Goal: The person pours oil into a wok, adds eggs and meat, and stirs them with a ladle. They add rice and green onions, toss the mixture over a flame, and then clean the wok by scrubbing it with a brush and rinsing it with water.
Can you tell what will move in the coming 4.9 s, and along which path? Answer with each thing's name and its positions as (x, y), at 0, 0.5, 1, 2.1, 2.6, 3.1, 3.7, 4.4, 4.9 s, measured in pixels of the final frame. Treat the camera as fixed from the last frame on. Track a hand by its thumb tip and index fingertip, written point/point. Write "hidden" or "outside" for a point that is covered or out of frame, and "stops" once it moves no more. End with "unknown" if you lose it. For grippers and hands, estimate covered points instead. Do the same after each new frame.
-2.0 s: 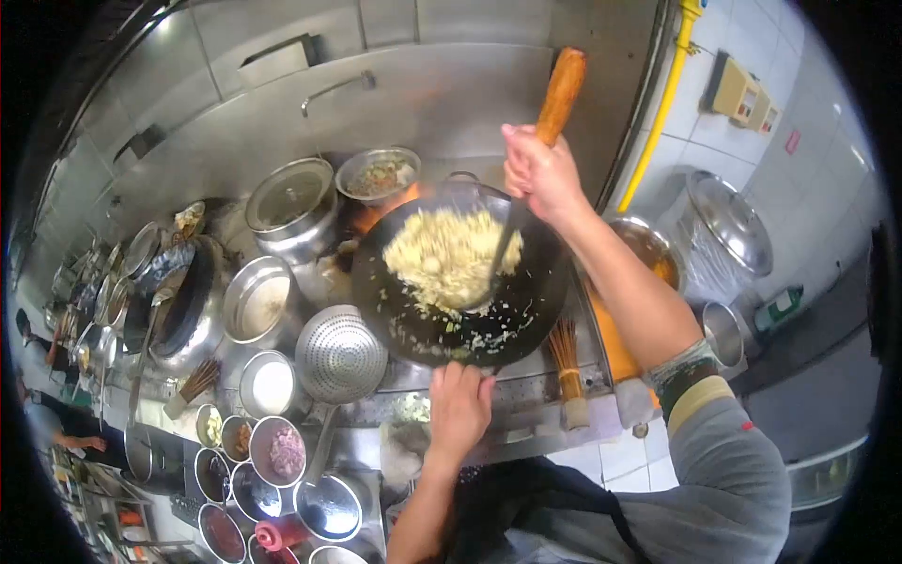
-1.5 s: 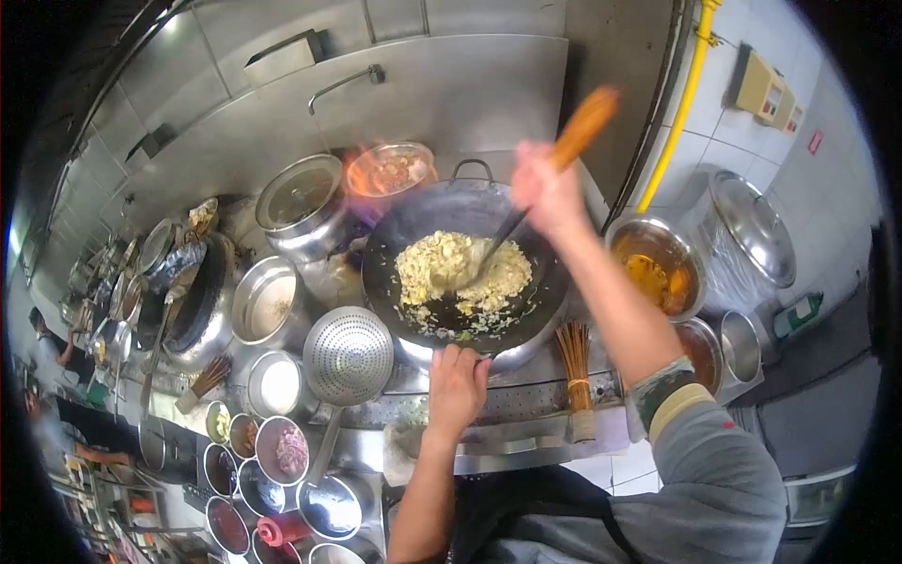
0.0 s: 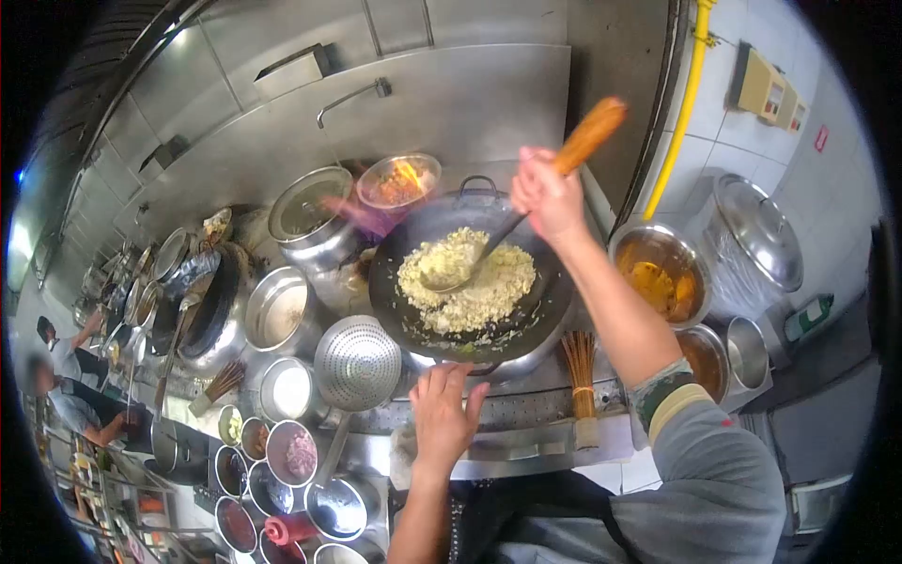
black wok: (472, 276) (476, 297) (461, 300) (470, 308) (462, 299) (459, 282) (459, 282) (457, 284) (459, 298)
metal ladle with wooden handle: (507, 226) (519, 230) hidden (517, 204) (513, 228) (484, 226) (545, 316) (561, 302) (551, 313)
grey cloth: (403, 454) (403, 454) (403, 454) (403, 454) (403, 454) (403, 454) (401, 457) (474, 348) (468, 405)
egg fried rice: (467, 281) (470, 273) (420, 274) (433, 284) (444, 268) (459, 283) (443, 293) (447, 296) (442, 301)
left hand: (484, 378)/(472, 363) (498, 424)/(490, 420) (493, 407)/(482, 404) (493, 435)/(480, 430) (478, 408)/(468, 406) (409, 427)/(381, 407) (379, 451)/(387, 439) (458, 324)/(467, 329) (476, 398)/(490, 394)
right hand: (510, 151)/(522, 174) (507, 128)/(525, 150) (523, 116)/(541, 127) (525, 127)/(511, 121) (508, 116)/(531, 147) (478, 152)/(494, 173) (585, 326)/(567, 309) (599, 330)/(589, 301) (611, 339)/(595, 313)

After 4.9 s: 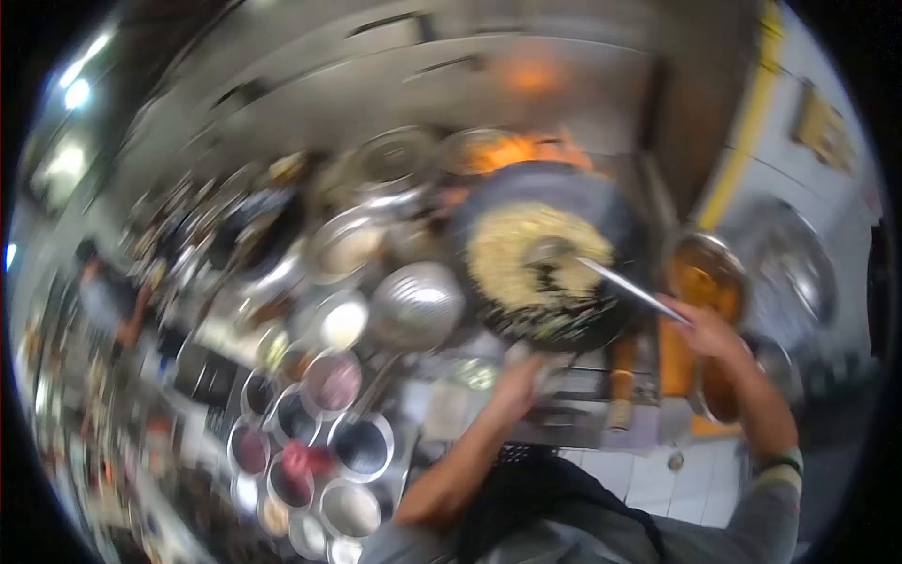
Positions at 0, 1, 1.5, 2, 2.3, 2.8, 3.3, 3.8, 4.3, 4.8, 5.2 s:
black wok: (545, 257) (540, 248) (356, 431) (351, 316) (343, 397) (473, 430) (550, 391) (616, 374) (584, 352) (501, 398) (478, 428)
metal ladle with wooden handle: (627, 288) (635, 279) (470, 441) (407, 221) (290, 297) (300, 477) (360, 414) (451, 357) (516, 291) (412, 325) (299, 477)
grey cloth: (533, 362) (530, 377) (422, 541) (523, 358) (481, 342) (541, 294) (593, 241) (585, 280) (591, 277) (535, 312) (533, 315)
egg fried rice: (533, 254) (519, 233) (341, 440) (344, 371) (369, 437) (486, 436) (553, 403) (598, 461) (577, 416) (447, 511) outside
left hand: (545, 355)/(558, 354) (536, 365)/(533, 352) (416, 548)/(408, 524) (504, 332)/(488, 335) (455, 333)/(445, 341) (541, 298)/(533, 315) (593, 254)/(584, 279) (597, 274)/(592, 293) (594, 273)/(589, 285) (535, 312)/(524, 322) (529, 320)/(519, 332)
right hand: (677, 323)/(666, 295) (650, 307)/(641, 298) (523, 455)/(504, 454) (427, 195)/(433, 212) (296, 275)/(305, 283) (321, 447)/(312, 452) (360, 341)/(344, 369) (433, 276)/(432, 298) (483, 265)/(492, 265) (391, 295)/(406, 296) (311, 449)/(306, 449)

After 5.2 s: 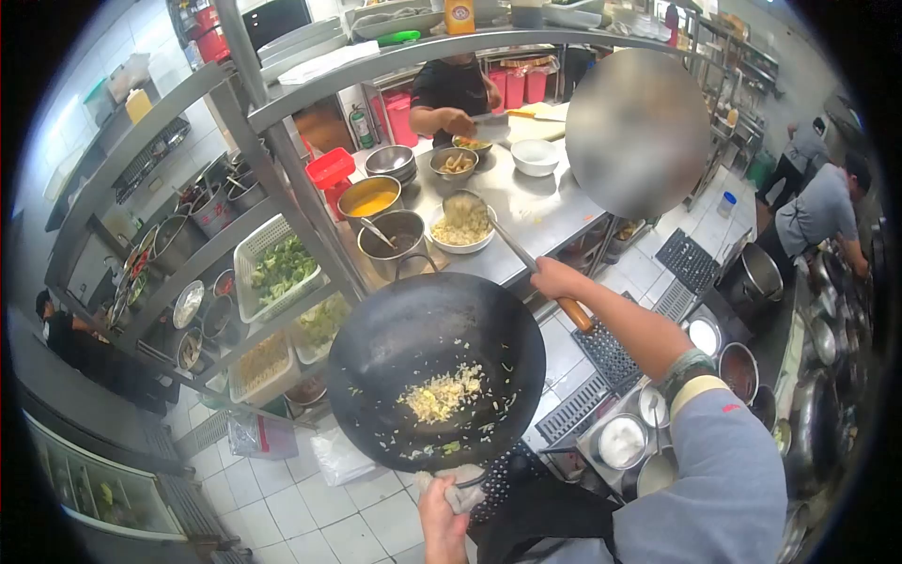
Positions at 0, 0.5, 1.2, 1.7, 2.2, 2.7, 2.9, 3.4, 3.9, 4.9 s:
black wok: (437, 374) (427, 388) (367, 322) (366, 342) (335, 347) (223, 363) (304, 406) (452, 299) (546, 209) (716, 518)
metal ladle with wooden handle: (519, 254) (535, 308) (457, 258) (419, 255) (418, 273) (422, 350) (458, 354) (517, 184) (631, 172) (805, 451)
grey cloth: (455, 488) (459, 519) (431, 387) (451, 393) (446, 387) (262, 411) (357, 447) (453, 384) (488, 273) (689, 471)
egg fried rice: (461, 226) (485, 173) (485, 173) (485, 173) (485, 173) (485, 173) (485, 173) (485, 173) hidden hidden
left hand: (448, 474)/(454, 463) (434, 492)/(440, 479) (421, 372)/(415, 368) (439, 385)/(432, 382) (428, 381)/(422, 380) (249, 396)/(262, 388) (337, 442)/(339, 433) (440, 371)/(450, 367) (501, 264)/(502, 263) (695, 480)/(694, 488)
right hand: (531, 276)/(537, 274) (573, 340)/(566, 322) (493, 252)/(471, 246) (463, 238)/(442, 237) (462, 257)/(440, 252) (455, 336)/(442, 341) (487, 334)/(480, 346) (530, 203)/(529, 189) (637, 194)/(630, 184) (801, 458)/(800, 459)

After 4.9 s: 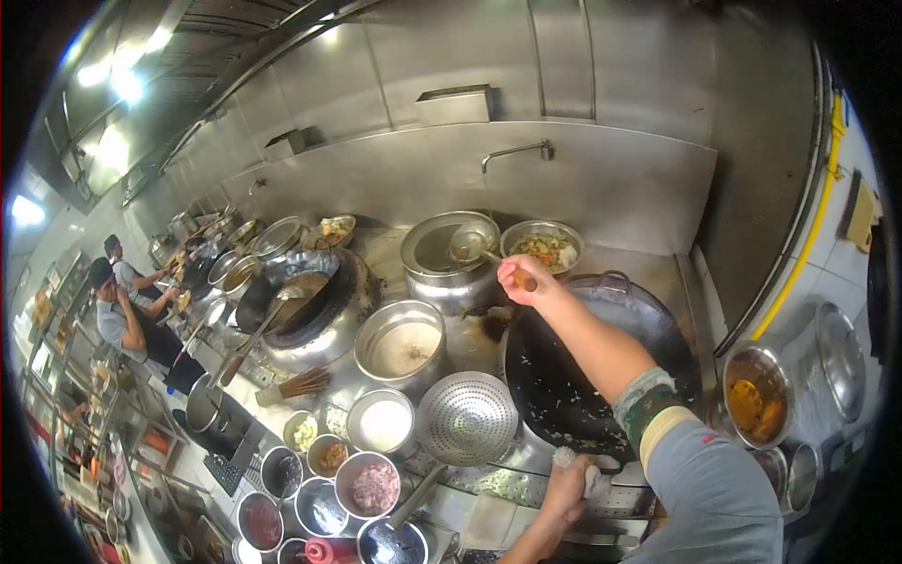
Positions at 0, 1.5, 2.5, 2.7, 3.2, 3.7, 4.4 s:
metal ladle with wooden handle: (495, 259) (478, 266) (619, 398) (628, 440) (565, 404) (593, 416) (591, 381)
grey cloth: (582, 470) (494, 511) (495, 521) stops
bamboo wok brush: hidden hidden (687, 482) (687, 482) (665, 482) (633, 392) (627, 399)
left hand: (594, 458)/(599, 449) (514, 502)/(483, 494) (572, 405)/(602, 414) (607, 393)/(623, 402) (493, 424)/(496, 403) (541, 416)/(522, 408) (556, 355)/(546, 344)
right hand: (504, 262)/(506, 265) (475, 295)/(479, 290) (612, 387)/(618, 386) (647, 458)/(639, 461) (649, 521)/(657, 511) (660, 407)/(654, 385) (657, 407)/(657, 391)

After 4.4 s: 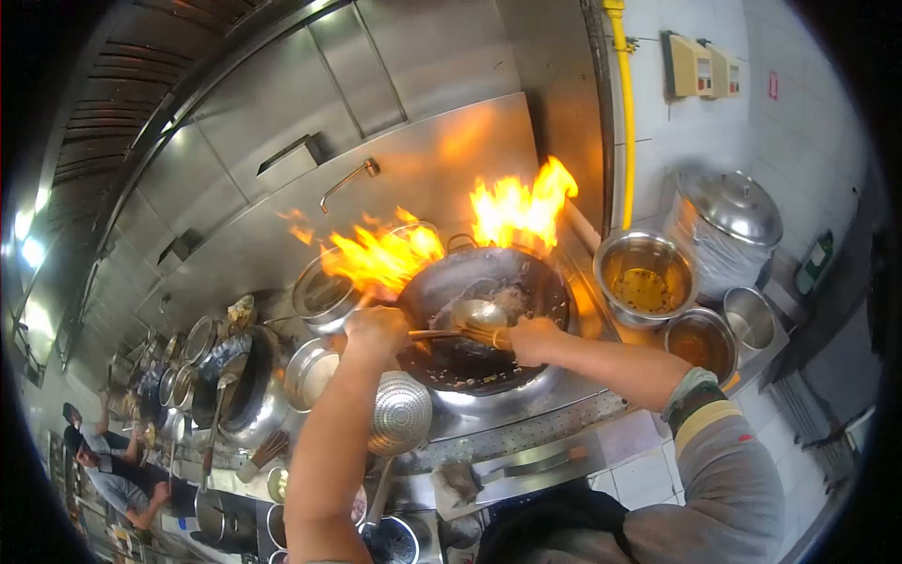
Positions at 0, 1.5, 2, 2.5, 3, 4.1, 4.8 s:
metal ladle with wooden handle: (427, 334) (400, 355) (463, 348) (627, 316) (643, 265) stops
bamboo wok brush: (496, 337) (524, 261) (504, 285) (587, 204) (531, 300) (475, 287) (531, 322)
left hand: (395, 329)/(388, 325) (396, 413)/(380, 417) (463, 422)/(462, 437) (656, 337)/(651, 345) (561, 373)/(543, 357) (515, 384)/(505, 388) (484, 433)/(466, 419)
right hand: (523, 330)/(518, 319) (565, 288)/(549, 264) (555, 305)/(546, 272) (636, 231)/(628, 201) (559, 283)/(552, 278) (498, 298)/(487, 280) (571, 314)/(549, 307)

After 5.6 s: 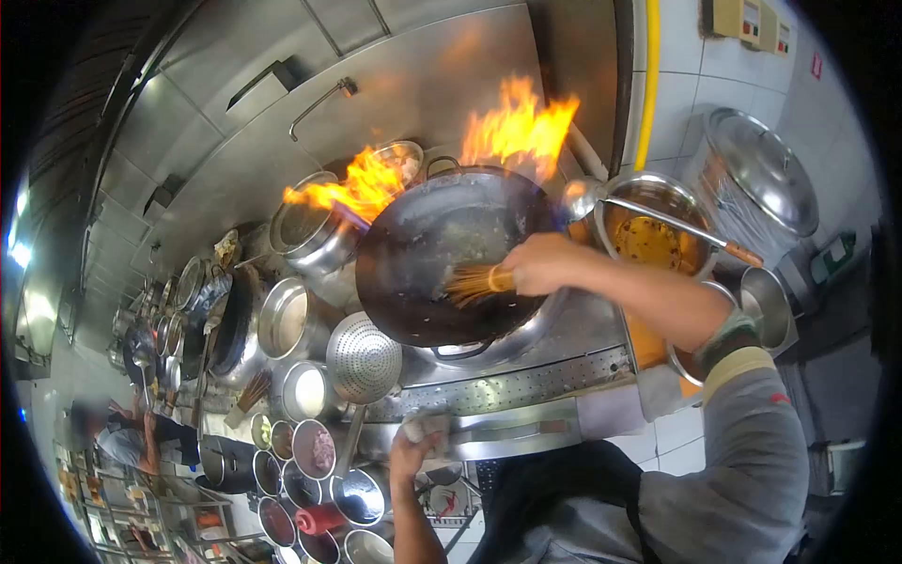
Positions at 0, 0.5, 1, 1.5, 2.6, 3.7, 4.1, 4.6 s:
black wok: (457, 258) (457, 258) (457, 258) (459, 253) (294, 213) (409, 236) (480, 215) (458, 264)
grey cloth: (426, 433) (547, 396) (463, 375) (458, 361) (290, 268) (377, 337) (431, 348) (462, 369)
bamboo wok brush: (486, 281) (532, 282) (460, 292) (491, 224) (604, 348) (575, 233) (504, 240) (498, 68)
left hand: (434, 429)/(426, 418) (545, 392)/(539, 374) (427, 346)/(458, 343) (453, 338)/(469, 332) (288, 249)/(290, 246) (368, 314)/(372, 303) (444, 341)/(417, 313) (451, 347)/(455, 338)
right hand: (523, 292)/(507, 278) (567, 263)/(542, 252) (501, 303)/(479, 282) (526, 222)/(522, 216) (633, 404)/(644, 368) (621, 294)/(623, 254) (541, 291)/(541, 253) (539, 115)/(528, 79)

